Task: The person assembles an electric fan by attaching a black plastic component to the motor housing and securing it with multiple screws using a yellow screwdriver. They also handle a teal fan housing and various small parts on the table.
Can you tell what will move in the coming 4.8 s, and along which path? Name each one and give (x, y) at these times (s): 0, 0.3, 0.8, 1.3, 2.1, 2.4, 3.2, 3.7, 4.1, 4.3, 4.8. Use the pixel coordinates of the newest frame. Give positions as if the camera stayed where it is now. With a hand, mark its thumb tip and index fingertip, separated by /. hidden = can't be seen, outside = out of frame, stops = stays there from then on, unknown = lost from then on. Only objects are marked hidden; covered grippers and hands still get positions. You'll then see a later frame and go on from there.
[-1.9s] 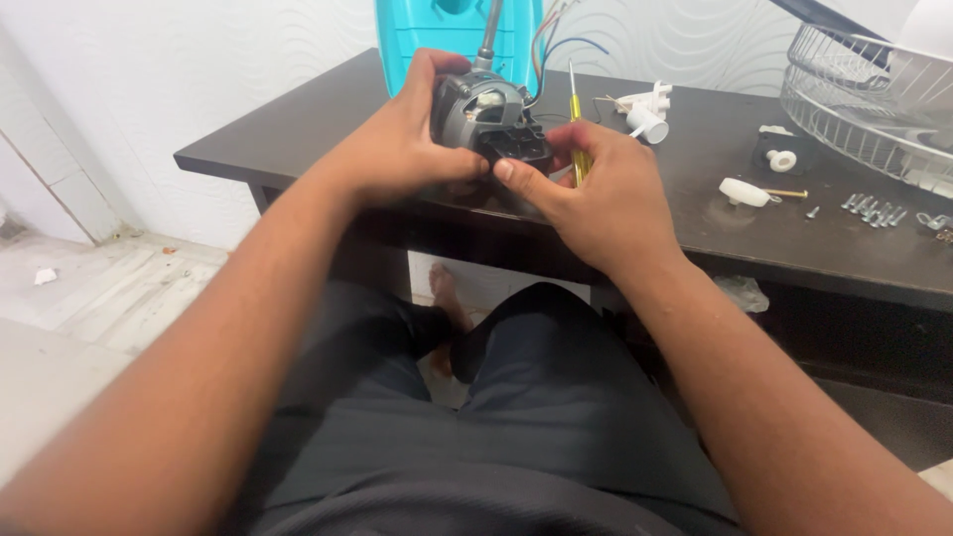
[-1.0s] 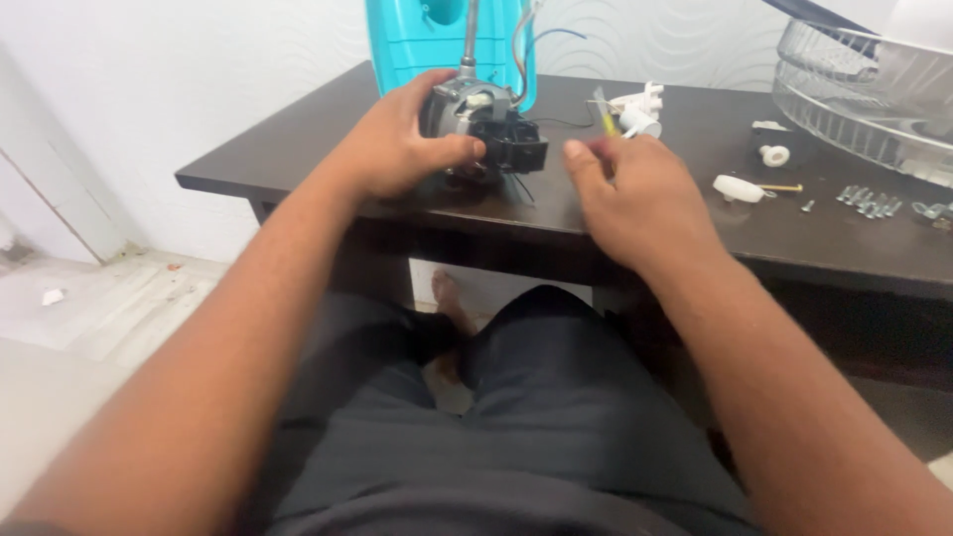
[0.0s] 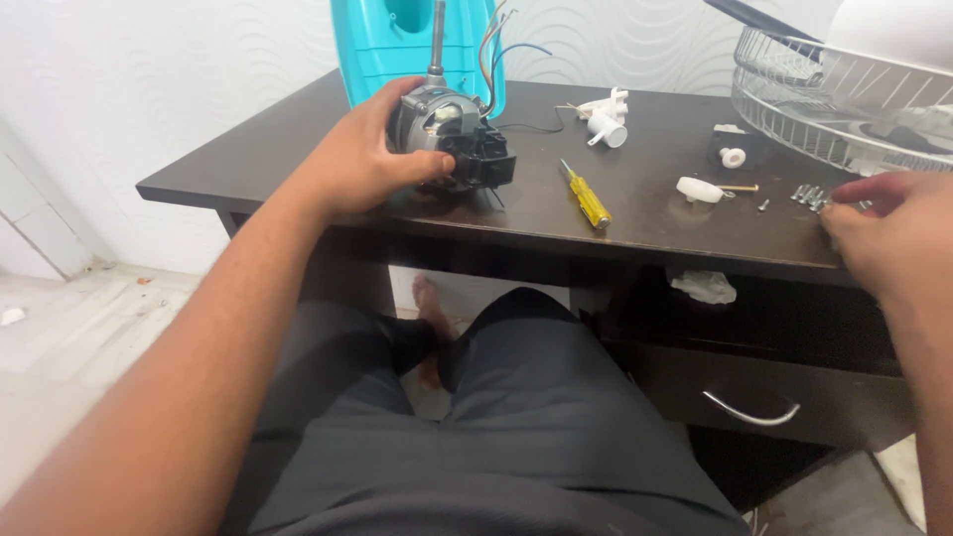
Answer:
black plastic gearbox housing: (479, 158) (473, 148) (461, 148) (463, 150) (460, 151) (461, 156) (463, 164) (467, 164) (463, 166) stops
small silver screw: hidden hidden hidden (490, 128) (479, 129) (481, 133) (481, 138) (484, 136) (481, 139) (479, 137) (472, 138)
left hand: (444, 168)/(416, 78) (438, 161)/(412, 81) (426, 159)/(414, 84) (421, 161)/(417, 88) (420, 164)/(413, 86) (424, 169)/(414, 84) (430, 181)/(413, 72) (434, 182)/(410, 72) (429, 183)/(409, 72) stops
right hand: (827, 211)/(839, 199) (824, 213)/(836, 202) (793, 178)/(807, 176) (502, 127)/(498, 120) (489, 134)/(489, 130) (491, 142)/(496, 140) (491, 144)/(496, 138) (494, 140)/(497, 140) (494, 147)/(483, 128) (490, 144)/(475, 127) (486, 139)/(474, 135)

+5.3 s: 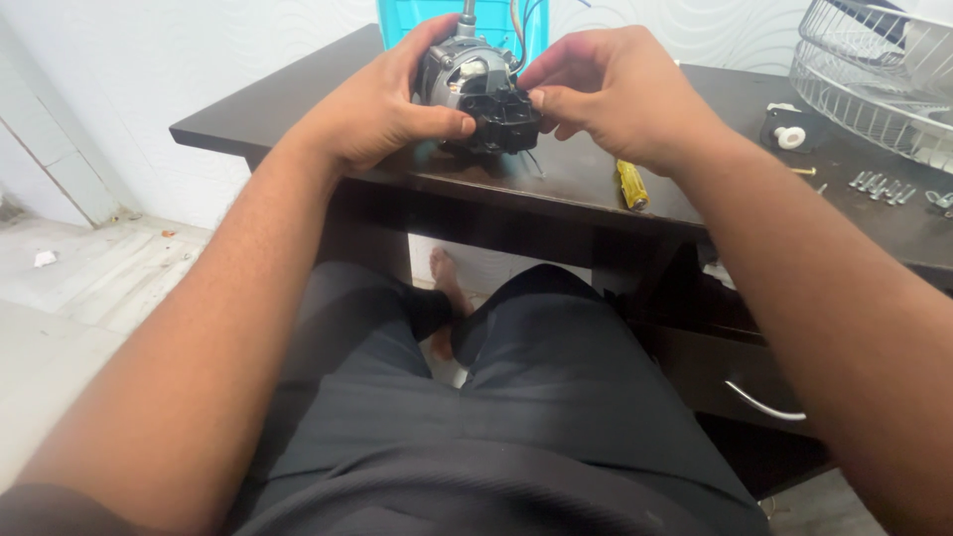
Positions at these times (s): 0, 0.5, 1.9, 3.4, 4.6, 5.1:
left hand: (466, 135)/(456, 19) (468, 137)/(452, 15) (463, 135)/(456, 20) (463, 137)/(454, 18) (448, 120)/(460, 21) (480, 141)/(454, 14)
right hand: (537, 95)/(531, 87) (539, 97)/(538, 87) (530, 102)/(515, 88) (534, 97)/(530, 90) (520, 96)/(512, 87) (527, 98)/(514, 89)

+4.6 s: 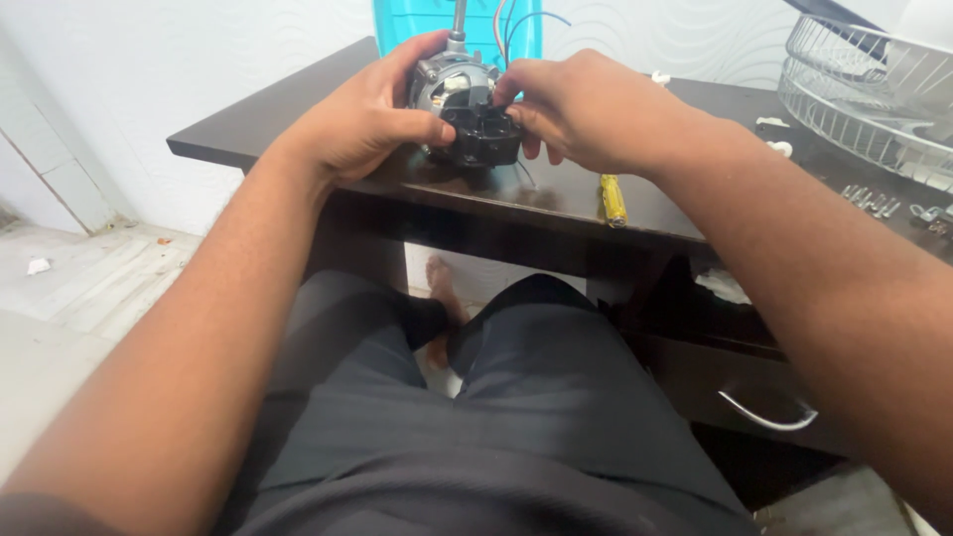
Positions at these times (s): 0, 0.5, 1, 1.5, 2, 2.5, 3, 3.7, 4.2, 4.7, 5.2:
black plastic gearbox housing: (482, 132) (495, 136) (496, 134) (495, 135) (495, 134) (494, 133) (495, 135) (502, 134) (502, 141) stops
yellow screwdriver: (612, 194) (612, 194) (612, 194) (602, 145) (594, 147) (591, 144) (581, 149) (597, 145) (599, 145) (598, 151) (598, 143)
small silver screw: (503, 109) (506, 112) (507, 111) (506, 113) (510, 116) (511, 114) (515, 114) (524, 114) stops
left hand: (442, 135)/(454, 38) (473, 155)/(448, 32) (477, 154)/(452, 35) (477, 154)/(441, 36) (478, 156)/(440, 39) (479, 157)/(439, 38) (479, 155)/(440, 38) (473, 154)/(442, 41) (476, 167)/(446, 37) (477, 173)/(455, 39) (477, 178)/(457, 35)
right hand: (513, 112)/(505, 103) (520, 114)/(507, 105) (576, 172)/(627, 158) (575, 135)/(583, 122) (571, 135)/(583, 131) (569, 134)/(577, 124) (581, 151)/(593, 135) (572, 136)/(587, 137) (589, 139)/(612, 136) (594, 138)/(616, 144) (612, 121)/(615, 140)

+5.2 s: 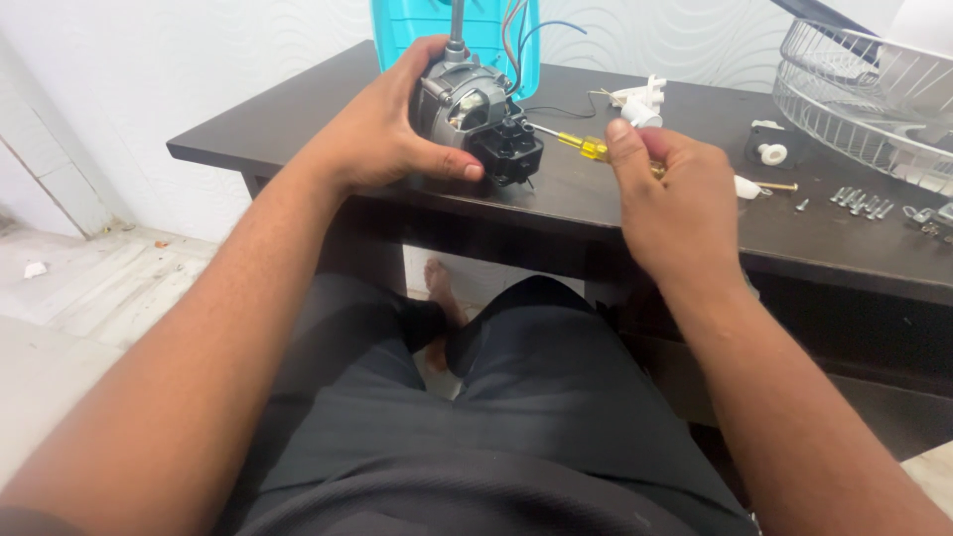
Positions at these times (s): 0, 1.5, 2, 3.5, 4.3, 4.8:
yellow screwdriver: (596, 149) (604, 157) (603, 156) (600, 154) (601, 164) (608, 173)
right hand: (609, 128)/(613, 146) (607, 164)/(622, 171) (606, 167)/(631, 157) (617, 147)/(622, 172) (614, 168)/(636, 164) (908, 235)/(925, 216)

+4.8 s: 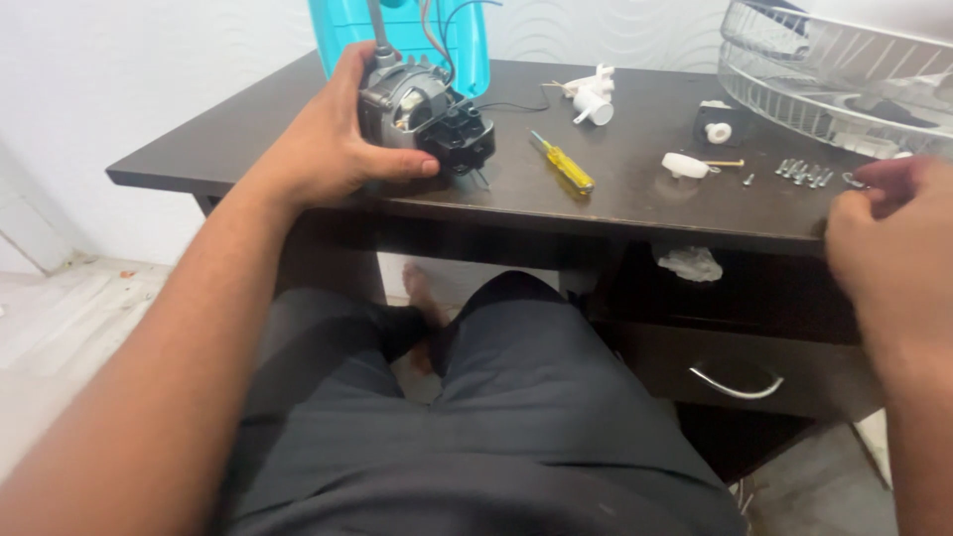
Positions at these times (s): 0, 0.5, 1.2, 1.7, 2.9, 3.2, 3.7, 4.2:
black plastic gearbox housing: (459, 140) (457, 137) (459, 140) (458, 139) (449, 145) (438, 143) (454, 151) (455, 154)
small silver screw: hidden hidden hidden (811, 178) (451, 135) (418, 127) (414, 130) (414, 140)
right hand: (854, 199)/(868, 180) (817, 189)/(837, 161) (819, 186)/(825, 167) (821, 177)/(826, 171) (458, 150)/(463, 127) (442, 137)/(441, 127) (432, 138)/(432, 124) (428, 141)/(430, 134)

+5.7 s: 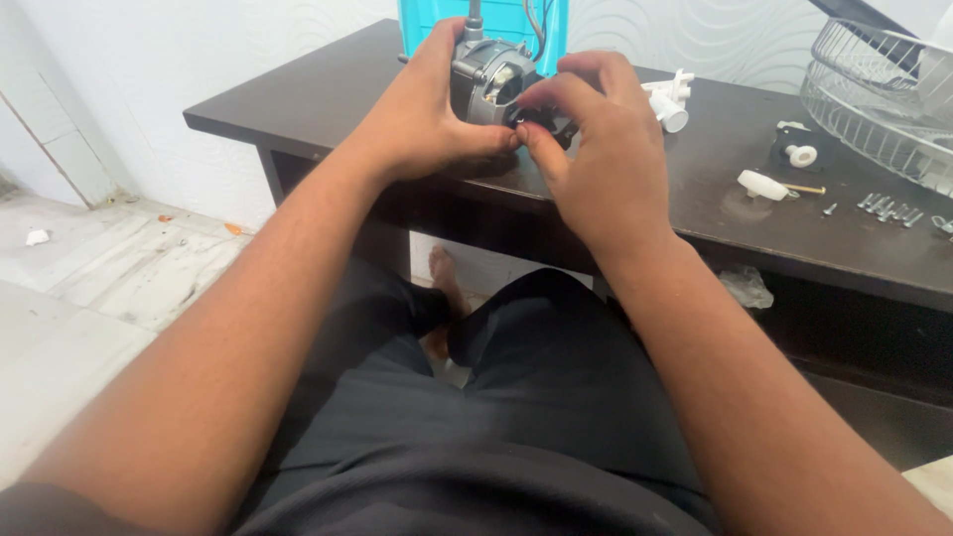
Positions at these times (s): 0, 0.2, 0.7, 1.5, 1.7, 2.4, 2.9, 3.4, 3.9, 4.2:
yellow screwdriver: (627, 161) (627, 161) (627, 161) (627, 161) (627, 161) (627, 161) (627, 161) (627, 161) (650, 118) (601, 141)
small silver screw: (518, 122) (520, 122) (529, 111) (511, 103) (512, 108) (513, 110) (513, 103) (513, 109) stops
left hand: (513, 142)/(472, 23) (512, 144)/(466, 16) (516, 152)/(471, 20) (512, 150)/(471, 16) (511, 150)/(470, 17) (511, 153)/(471, 20) (501, 138)/(464, 19) (506, 135)/(457, 9) (506, 136)/(464, 20) (505, 136)/(460, 17)
right hand: (526, 132)/(531, 102) (526, 134)/(531, 102) (526, 124)/(545, 105) (519, 119)/(523, 92) (520, 125)/(527, 96) (519, 128)/(526, 102) (508, 120)/(534, 94) (614, 108)/(642, 101) (662, 124)/(666, 118) (605, 152)/(614, 128)

